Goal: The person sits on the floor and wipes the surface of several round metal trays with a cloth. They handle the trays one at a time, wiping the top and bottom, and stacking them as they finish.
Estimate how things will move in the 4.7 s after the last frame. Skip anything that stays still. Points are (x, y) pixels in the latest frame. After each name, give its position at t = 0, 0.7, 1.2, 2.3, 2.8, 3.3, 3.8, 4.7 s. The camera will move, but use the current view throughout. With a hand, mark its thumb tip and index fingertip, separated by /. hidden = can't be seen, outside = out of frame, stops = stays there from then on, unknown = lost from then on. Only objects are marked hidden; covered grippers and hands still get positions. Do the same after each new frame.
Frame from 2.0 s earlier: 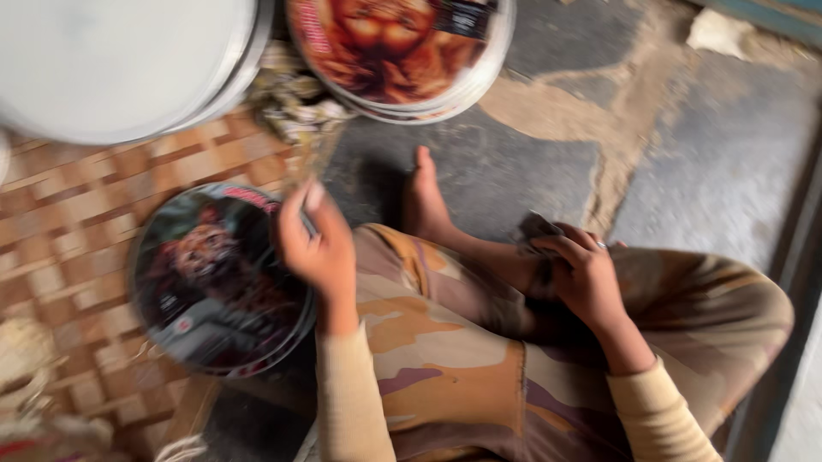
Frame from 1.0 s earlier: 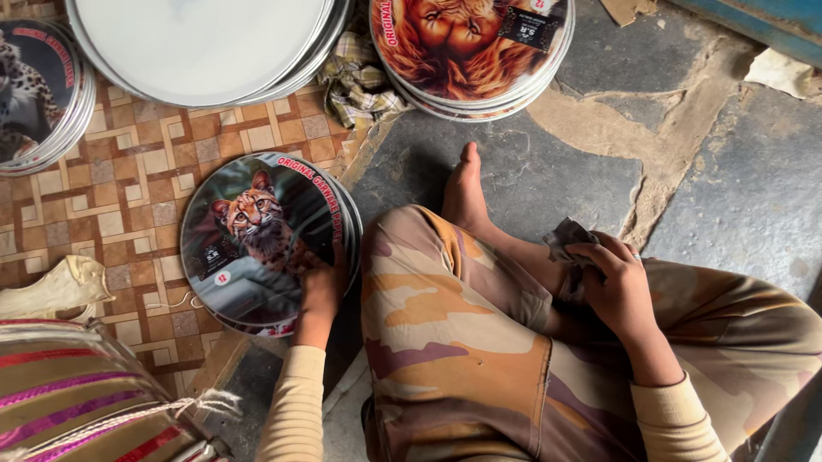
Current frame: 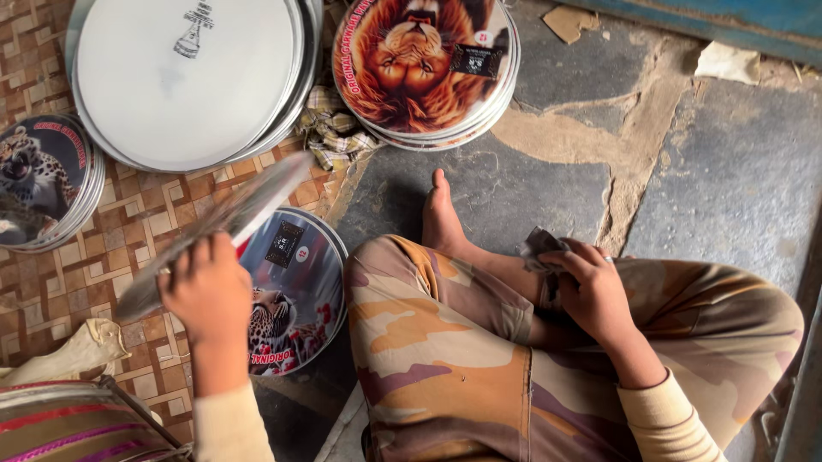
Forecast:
round tray with ocelot and green leaves print: (216, 232) (628, 261) (527, 267) (502, 221) (513, 230) (495, 201) (516, 224) (522, 226)
small grey wiping cloth: (545, 253) (576, 240) (542, 231) (418, 270) (424, 276) (538, 127) (441, 284) (629, 191)
left hand: (215, 247)/(217, 239) (485, 369)/(489, 342) (422, 187)/(439, 209) (425, 175)/(476, 187) (426, 178)/(464, 184) (455, 187)/(460, 201) (460, 190)/(454, 207) (465, 195)/(450, 208)
right hand: (567, 275)/(547, 253) (592, 269)/(573, 251) (547, 261)/(545, 244) (444, 301)/(417, 277) (444, 305)/(426, 274) (538, 156)/(523, 144) (481, 305)/(464, 281) (626, 216)/(629, 214)

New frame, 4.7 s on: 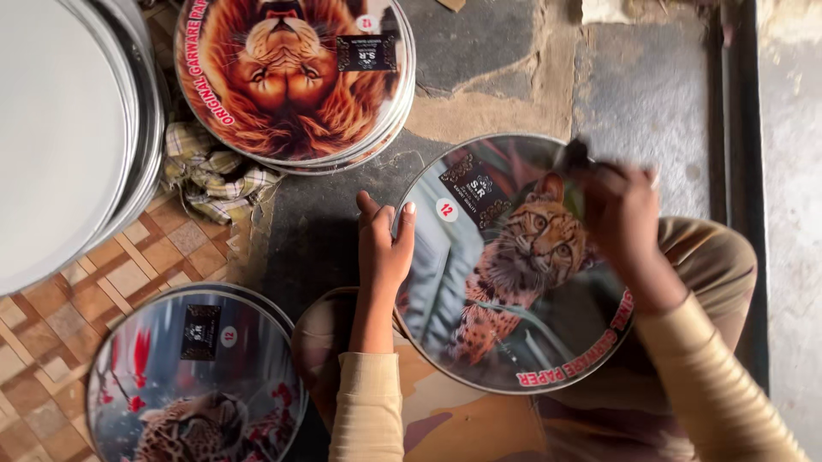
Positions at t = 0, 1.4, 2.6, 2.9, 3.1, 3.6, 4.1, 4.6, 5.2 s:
round tray with ocelot and green leaves print: (516, 263) (511, 228) (505, 223) (505, 214) (490, 201) (508, 197) (513, 285) (507, 270) (503, 265)
small grey wiping cloth: (575, 159) (529, 325) (475, 326) (457, 327) (490, 311) (679, 245) (525, 254) (414, 318) (584, 197)
left hand: (411, 206)/(397, 222) (413, 195)/(388, 219) (402, 202)/(391, 216) (392, 199)/(382, 215) (360, 198)/(365, 203) (477, 322)/(465, 331) (479, 278)/(454, 261) (381, 195)/(354, 189) (395, 204)/(397, 211)
right hand: (579, 186)/(580, 182) (554, 350)/(539, 338) (507, 296)/(499, 275) (496, 335)/(481, 322) (498, 341)/(479, 332) (699, 237)/(702, 233) (542, 286)/(532, 269) (455, 340)/(417, 314) (583, 237)/(570, 193)

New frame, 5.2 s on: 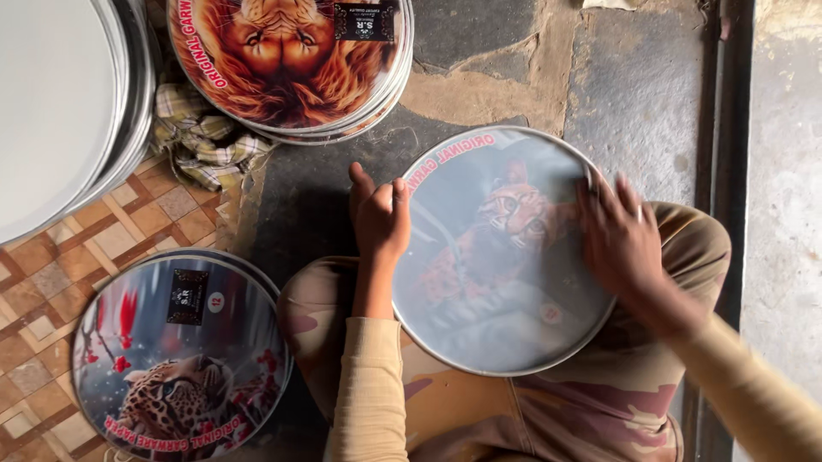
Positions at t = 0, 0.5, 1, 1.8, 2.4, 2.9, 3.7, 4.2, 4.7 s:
round tray with ocelot and green leaves print: (505, 250) (511, 244) (517, 259) (490, 167) (318, 18) (307, 7) (287, 47) stops
small grey wiping cloth: (588, 187) hidden hidden (641, 282) (602, 275) (587, 274) (575, 272) (587, 274) (596, 283)
left hand: (400, 183)/(399, 191) (387, 180)/(392, 183) (395, 185)/(389, 183) (337, 176)/(330, 189) (373, 127)/(378, 101) (379, 113)/(325, 46) (298, 349)/(251, 345) (302, 313)/(248, 304) (329, 352)/(277, 346)
right hand: (584, 227)/(575, 183) (462, 266)/(434, 230) (459, 267)/(449, 246) (643, 292)/(634, 273) (617, 284)/(605, 272) (614, 267)/(588, 258) (595, 263)/(577, 250) (610, 264)/(593, 258) (622, 264)/(603, 263)

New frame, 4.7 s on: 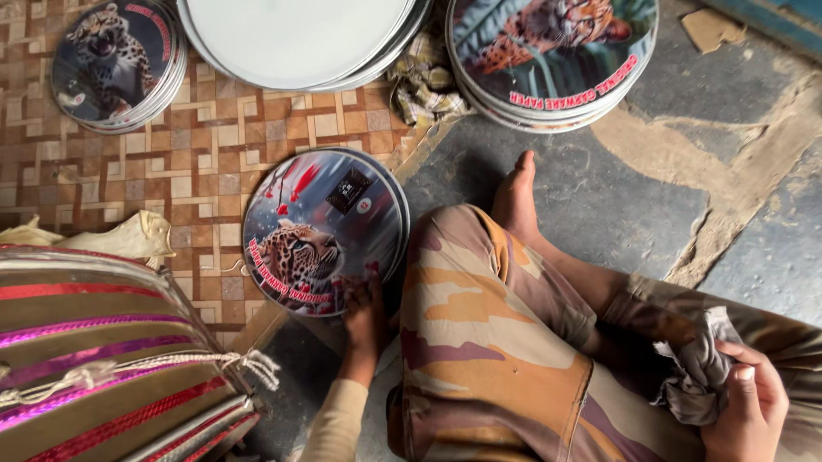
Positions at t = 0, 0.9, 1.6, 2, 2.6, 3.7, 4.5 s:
round tray with leopard and red flowers print: (324, 232) (310, 226) (315, 224) (291, 219) (594, 137) (656, 208) (659, 202)
small grey wiping cloth: (697, 368) (698, 368) (699, 380) (692, 376) (746, 417) (621, 216) (670, 106)
left hand: (401, 300)/(370, 268) (314, 284)/(270, 317) (321, 279)/(284, 314) (282, 278)/(266, 280) (429, 185)/(427, 186) (551, 154)/(531, 169) (555, 149)/(537, 171)
right hand: (740, 362)/(715, 355) (747, 367)/(727, 363) (747, 373)/(730, 371) (737, 370)/(722, 370) (793, 419)/(785, 420) (606, 270)/(607, 224) (626, 167)/(642, 130)

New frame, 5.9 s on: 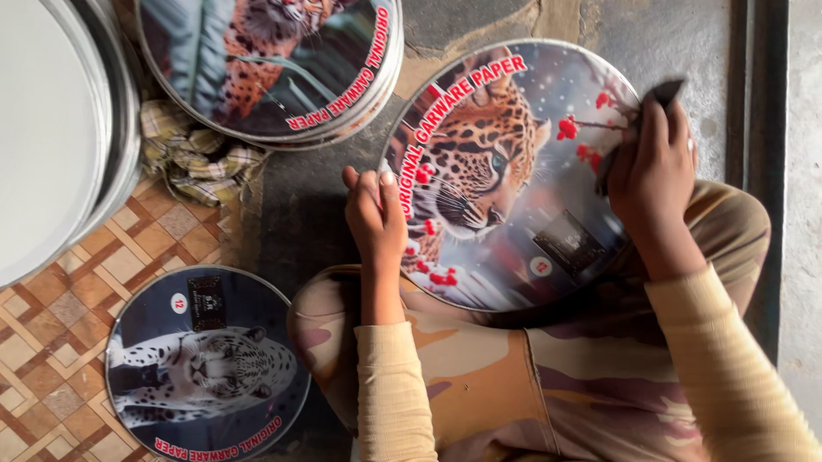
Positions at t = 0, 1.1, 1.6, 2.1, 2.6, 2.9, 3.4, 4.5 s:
round tray with leopard and red flowers print: (514, 176) (515, 188) (527, 171) (528, 176) (513, 178) (519, 178) (511, 165) (488, 234)
small grey wiping cloth: (652, 109) (400, 264) (397, 196) (476, 310) (454, 283) (439, 265) (653, 93) (596, 213)
left hand: (385, 172)/(386, 188) (388, 167)/(387, 177) (371, 161)/(391, 170) (390, 171)/(386, 167) (373, 174)/(380, 191) (379, 168)/(382, 185) (374, 181)/(368, 175) (372, 204)/(368, 189)
right hand: (628, 140)/(645, 105) (432, 306)/(408, 273) (420, 251)/(398, 218) (510, 318)/(479, 305) (493, 137)/(500, 87) (463, 266)/(450, 224) (642, 108)/(659, 77) (608, 187)/(596, 167)

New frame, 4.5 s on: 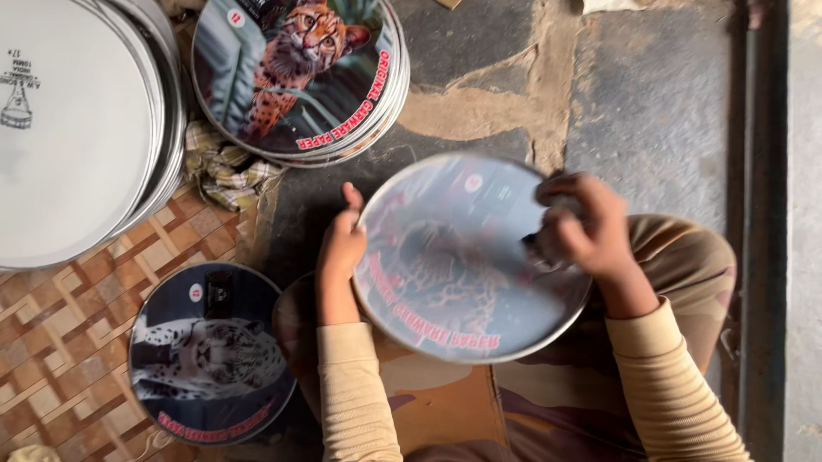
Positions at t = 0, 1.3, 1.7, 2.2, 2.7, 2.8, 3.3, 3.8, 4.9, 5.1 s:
round tray with leopard and red flowers print: (471, 257) (469, 205) (463, 202) (473, 208) (493, 205) (494, 204) (497, 199) (493, 208) (488, 196) (487, 193)
small grey wiping cloth: (550, 241) (428, 104) (469, 93) (386, 249) (414, 293) (424, 301) (404, 282) (389, 153) (537, 287) (457, 296)
left hand: (363, 221)/(362, 207) (363, 178)/(369, 192) (378, 184)/(366, 196) (369, 183)/(369, 194) (380, 184)/(377, 199) (379, 185)/(377, 199) (377, 179)/(385, 179) (374, 175)/(384, 185) (384, 178)/(375, 195) (382, 177)/(374, 193)
right hand: (560, 217)/(551, 198) (431, 152)/(427, 110) (462, 138)/(459, 97) (401, 271)/(375, 249) (438, 323)/(400, 306) (450, 329)/(414, 314) (427, 308)/(393, 285) (400, 189)/(387, 143) (533, 297)/(542, 292) (466, 321)/(459, 300)

